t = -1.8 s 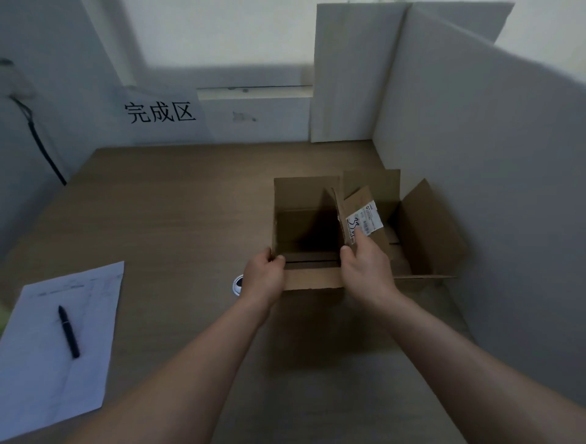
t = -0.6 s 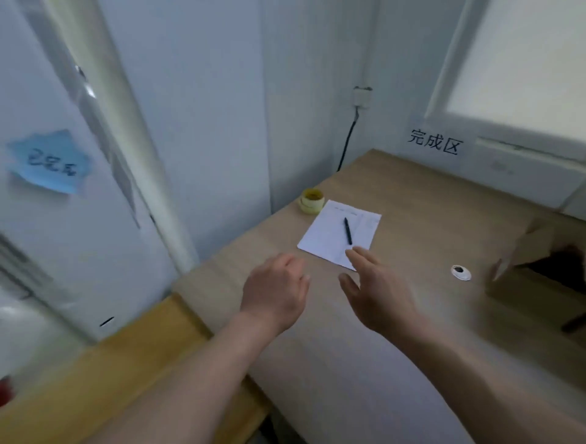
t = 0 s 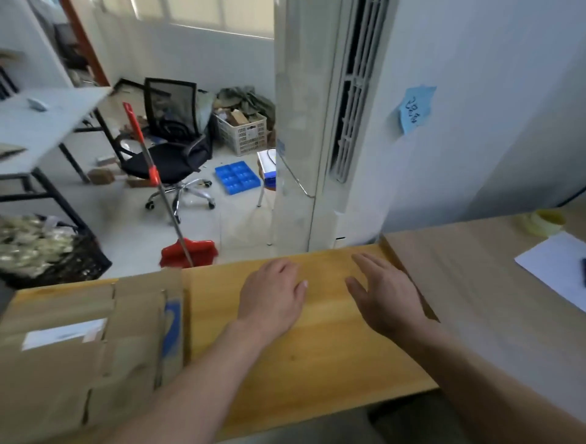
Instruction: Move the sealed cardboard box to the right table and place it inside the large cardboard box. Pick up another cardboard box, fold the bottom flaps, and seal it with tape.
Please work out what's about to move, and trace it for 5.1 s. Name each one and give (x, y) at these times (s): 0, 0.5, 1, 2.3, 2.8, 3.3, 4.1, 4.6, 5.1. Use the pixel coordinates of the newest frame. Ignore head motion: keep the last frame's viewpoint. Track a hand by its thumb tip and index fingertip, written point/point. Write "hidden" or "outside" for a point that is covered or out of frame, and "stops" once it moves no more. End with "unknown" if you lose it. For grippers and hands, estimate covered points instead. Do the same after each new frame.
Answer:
small cardboard box with white label and barcode: (82, 362) (82, 362) (88, 371) outside outside outside outside outside outside
left hand: (304, 279)/(298, 266) (106, 333)/(100, 311) (63, 388)/(34, 360) outside outside outside outside outside outside
right hand: (347, 275)/(354, 252) (142, 320)/(157, 292) (109, 377)/(127, 336) outside outside outside outside outside outside

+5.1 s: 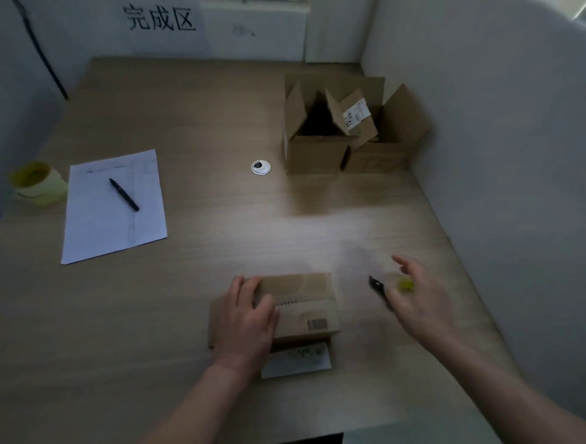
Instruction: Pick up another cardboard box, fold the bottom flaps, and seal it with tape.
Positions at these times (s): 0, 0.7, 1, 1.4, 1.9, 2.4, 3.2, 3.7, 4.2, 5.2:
small cardboard box with white label and barcode: (286, 316) (289, 315) (280, 322) (279, 328) (279, 331) (279, 331) (279, 331) (278, 323) (287, 318) (285, 305)
yellowish packing tape roll: (407, 287) (358, 259) (297, 303) (300, 303) (296, 306) (291, 300) (270, 310) (266, 309) (321, 303) (349, 354)
left hand: (274, 306)/(265, 314) (275, 307)/(268, 315) (266, 308)/(266, 306) (278, 281)/(274, 262) (287, 281)/(297, 276) (260, 278)/(267, 282) (223, 305)/(228, 312) (220, 292)/(207, 276) (242, 288)/(247, 271) (258, 262)/(247, 238)
right hand: (385, 283)/(392, 258) (371, 267)/(359, 264) (306, 297)/(304, 304) (311, 292)/(300, 295) (299, 295)/(289, 299) (295, 311)/(297, 292) (297, 309)/(296, 293) (294, 310)/(294, 292) (320, 270)/(331, 285) (321, 304)/(310, 269)

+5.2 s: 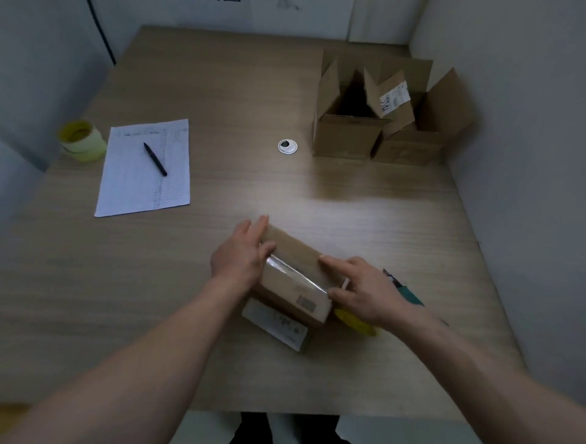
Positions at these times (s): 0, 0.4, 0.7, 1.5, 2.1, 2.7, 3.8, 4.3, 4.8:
small cardboard box with white label and barcode: (291, 282) (294, 270) (304, 262) (303, 256) (306, 257) (306, 257) (306, 257) (294, 251) (301, 249)
yellowish packing tape roll: (355, 320) (355, 320) (355, 320) (296, 351) (296, 361) (292, 356) (286, 359) (260, 369) (306, 366)
green utility knife: (407, 293) (407, 293) (407, 293) (407, 293) (407, 293) (343, 330) (435, 341) stops
left hand: (271, 238)/(264, 213) (292, 258)/(275, 226) (294, 236)/(278, 215) (310, 314)/(300, 301) (311, 311)/(308, 320) (309, 308)/(307, 321) (299, 310)/(302, 322) (293, 319)/(297, 325) (312, 281)/(317, 284)
right hand: (328, 288)/(322, 251) (315, 293)/(339, 283) (307, 299)/(303, 258) (305, 276)/(302, 247) (375, 276)/(382, 246) (350, 329)/(339, 311) (319, 299)/(330, 254) (291, 296)/(289, 263) (327, 322)/(339, 280)

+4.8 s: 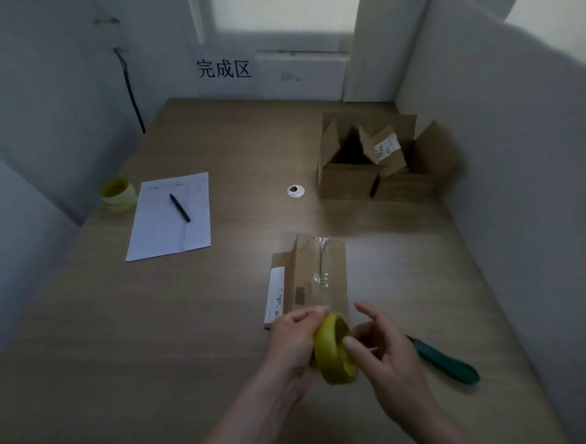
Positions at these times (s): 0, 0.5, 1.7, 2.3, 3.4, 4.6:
small cardboard box with white label and barcode: (315, 279) (315, 279) (315, 279) (315, 279) (308, 278) (286, 298)
yellowish packing tape roll: (335, 348) (379, 347) (361, 358) (356, 324) (344, 319) (336, 319)
left hand: (328, 308)/(332, 310) (368, 310)/(377, 307) (323, 329)/(326, 339) (293, 310)/(293, 319) (278, 301)/(275, 308) (317, 352)/(295, 322)
right hand: (345, 341)/(352, 304) (370, 308)/(364, 314) (355, 384)/(346, 319) (348, 320)/(344, 294) (330, 305)/(342, 291) (327, 331)/(311, 304)

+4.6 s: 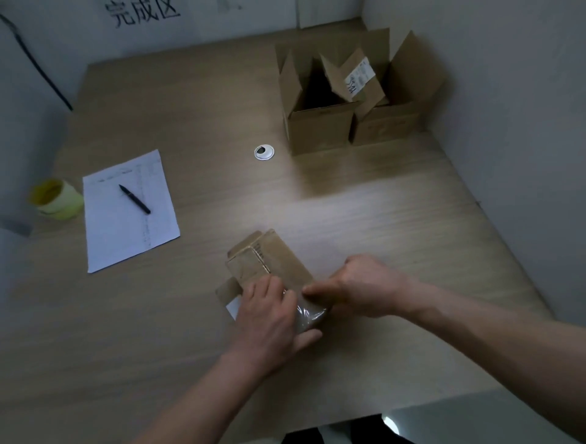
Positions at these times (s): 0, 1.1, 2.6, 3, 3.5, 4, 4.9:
small cardboard box with white label and barcode: (273, 282) (274, 301) (271, 308) (272, 304) (260, 321) (256, 310) (253, 302)
yellowish packing tape roll: (331, 293) (352, 268) (352, 267) (350, 268) (345, 275) (358, 271) (387, 263)
green utility knife: hidden hidden (419, 310) (469, 332) stops
left hand: (317, 333)/(287, 305) (342, 283)/(343, 274) (341, 287)/(342, 276) (339, 289)/(342, 274) (330, 314)/(308, 301) (324, 323)/(312, 305) (314, 307)/(334, 282)
right hand: (324, 309)/(302, 282) (350, 284)/(354, 259) (420, 324)/(420, 301) (340, 297)/(332, 262) (327, 297)/(320, 292) (331, 285)/(331, 282) (382, 285)/(392, 284)

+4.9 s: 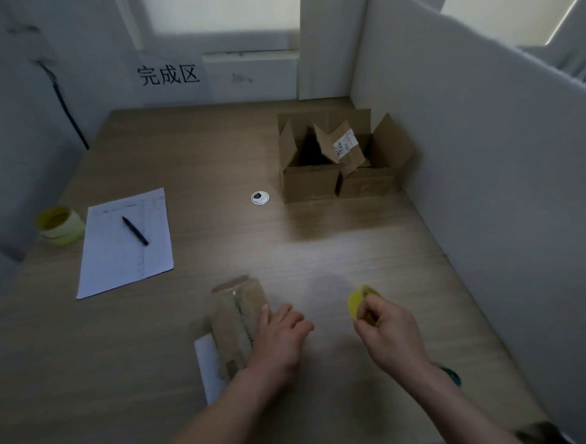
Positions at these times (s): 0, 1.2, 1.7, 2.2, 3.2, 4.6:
small cardboard box with white label and barcode: (238, 334) (266, 310) (269, 281) (269, 281) (265, 290) (268, 283)
yellowish packing tape roll: (363, 302) (363, 316) (331, 326) (325, 360) (308, 300) (318, 283)
left hand: (296, 343)/(315, 320) (299, 331)/(299, 299) (318, 332)/(312, 299) (313, 340)/(312, 349) (238, 319)/(241, 331) (286, 315)/(281, 284)
right hand: (358, 323)/(366, 322) (358, 334)/(365, 330) (327, 330)/(332, 332) (311, 345)/(309, 343) (301, 295)/(292, 278) (299, 302)/(289, 282)

